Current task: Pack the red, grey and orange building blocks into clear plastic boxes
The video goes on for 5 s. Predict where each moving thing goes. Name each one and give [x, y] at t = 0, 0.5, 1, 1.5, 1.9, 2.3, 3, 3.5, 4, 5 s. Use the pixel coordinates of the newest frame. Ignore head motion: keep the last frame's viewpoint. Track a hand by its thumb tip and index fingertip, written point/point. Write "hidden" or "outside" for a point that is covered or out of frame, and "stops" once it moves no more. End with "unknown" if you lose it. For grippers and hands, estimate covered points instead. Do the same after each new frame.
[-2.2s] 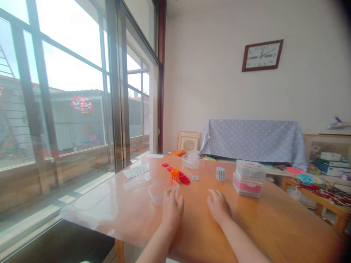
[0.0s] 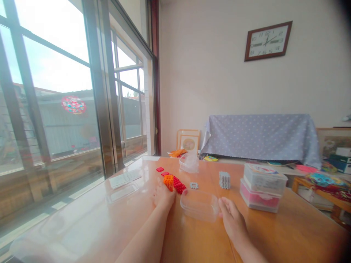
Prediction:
clear plastic box: [200, 206] [200, 206] [200, 206] [200, 206] [200, 212] [203, 223] [202, 226] [202, 228] [203, 228] [192, 237]
stack of orange blocks: [168, 183] [169, 182] [169, 191] [171, 203] [172, 207] [173, 209] [173, 212] [173, 211] [172, 216] [172, 216]
left hand: [175, 188]/[161, 180] [174, 189]/[157, 180] [171, 203]/[157, 187] [174, 217]/[158, 197] [175, 222]/[160, 199] [176, 225]/[161, 203] [174, 227]/[162, 203] [169, 228]/[165, 209] [162, 211]/[160, 202] [149, 196]/[163, 195]
right hand: [222, 202]/[221, 199] [221, 201]/[221, 198] [220, 202]/[222, 198] [214, 208]/[214, 200] [216, 212]/[219, 222] [226, 228]/[230, 234] [222, 227]/[222, 234] [221, 226]/[220, 230] [226, 213]/[229, 223] [174, 212]/[169, 196]

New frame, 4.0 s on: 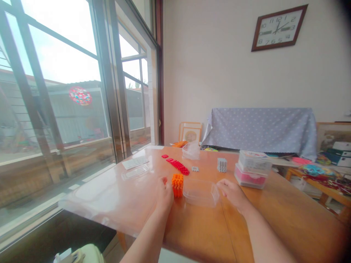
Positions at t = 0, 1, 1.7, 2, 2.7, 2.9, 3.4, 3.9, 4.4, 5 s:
orange waffle block: [178, 177] [177, 177] [176, 177] [185, 177] [191, 193] [191, 194] [189, 193] [189, 193] hidden hidden
orange waffle block: hidden hidden hidden [178, 178] [178, 178] [178, 178] [177, 178] [180, 176] [192, 190] [191, 192]
left hand: [169, 183]/[167, 178] [158, 172]/[169, 173] [159, 171]/[168, 173] [159, 171]/[167, 173] [160, 171]/[169, 173] stops
right hand: [219, 184]/[221, 191] [179, 182]/[175, 172] [179, 182]/[175, 173] [188, 182]/[185, 175] [198, 192]/[195, 191] [197, 192]/[194, 193] [180, 183]/[177, 173] [184, 181]/[182, 172] [199, 195]/[195, 189] [199, 195]/[195, 193]

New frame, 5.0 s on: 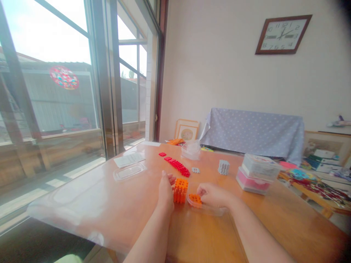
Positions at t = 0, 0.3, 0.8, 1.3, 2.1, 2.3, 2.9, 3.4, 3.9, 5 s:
orange waffle block: [182, 183] [182, 183] [181, 183] [198, 193] [195, 197] [194, 196] [195, 199] [195, 199] hidden hidden
orange waffle block: hidden hidden hidden [181, 186] [181, 186] [181, 186] [181, 186] [186, 183] [195, 194] [194, 200]
right hand: [204, 201]/[200, 198] [198, 188]/[196, 187] [188, 189]/[183, 180] [205, 199]/[201, 193] [200, 204]/[201, 200] [198, 200]/[198, 196] [184, 193]/[183, 180] [191, 192]/[189, 181] [204, 202]/[199, 194] [188, 191]/[184, 180]

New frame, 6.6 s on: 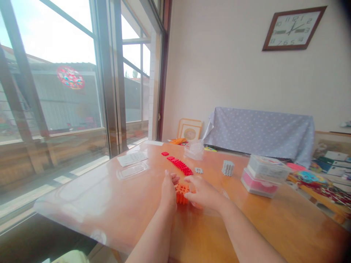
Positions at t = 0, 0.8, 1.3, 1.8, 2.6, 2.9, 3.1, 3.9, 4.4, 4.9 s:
orange waffle block: [183, 188] [199, 194] [196, 196] [196, 196] [196, 196] [196, 196] [196, 196] hidden hidden hidden
orange waffle block: hidden [182, 189] [182, 189] [182, 189] [184, 189] [183, 189] [184, 187] [200, 193] [205, 194] [206, 197]
left hand: [167, 172]/[177, 176] [166, 171]/[177, 176] [169, 171]/[177, 176] [171, 172]/[175, 175] [180, 196]/[186, 181] [179, 195]/[185, 183] [181, 193]/[186, 181] [199, 200]/[202, 188] [199, 197]/[205, 199] [181, 197]/[185, 183]
right hand: [189, 195]/[184, 181] [205, 200]/[198, 187] [219, 184]/[216, 180] [218, 186]/[215, 189] [223, 190]/[217, 189] stops

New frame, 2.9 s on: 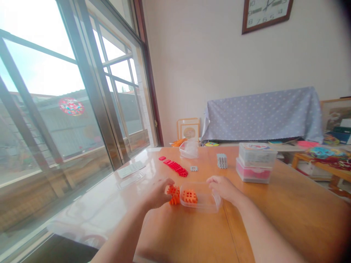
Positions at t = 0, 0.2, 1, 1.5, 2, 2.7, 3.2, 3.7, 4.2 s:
orange waffle block: [173, 191] [172, 188] [187, 192] [190, 192] stops
orange waffle block: hidden hidden hidden hidden [173, 192] [185, 183] [211, 196] [209, 199] [208, 199]
left hand: [168, 197]/[173, 185] [168, 195]/[173, 183] [185, 199]/[188, 187] [183, 196]/[189, 197] [170, 199]/[174, 185] [182, 191]/[183, 180] [211, 204]/[207, 193] [204, 196]/[207, 197] [193, 187]/[199, 188]
right hand: [212, 185]/[208, 185] [211, 185]/[208, 185] [212, 185]/[208, 185] [212, 186]/[208, 185] [212, 186]/[208, 186] [210, 183]/[210, 188] [210, 173]/[210, 186] stops

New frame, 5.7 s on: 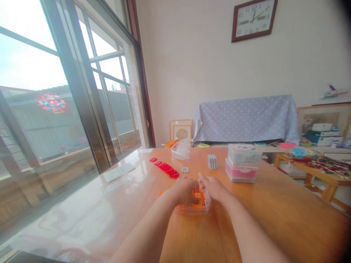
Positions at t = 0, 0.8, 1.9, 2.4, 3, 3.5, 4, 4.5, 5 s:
orange waffle block: hidden [164, 199] [196, 192] [199, 195] [200, 200] [197, 200] stops
orange waffle block: hidden hidden hidden hidden [165, 198] [165, 198] [163, 198] [164, 186] [198, 195]
left hand: [199, 206]/[198, 193] [165, 193]/[169, 185] [196, 201]/[195, 189] [201, 202]/[198, 192] [195, 198]/[201, 203] [171, 189]/[176, 185] [159, 206]/[163, 193] [162, 191]/[163, 182] [196, 200]/[194, 192]

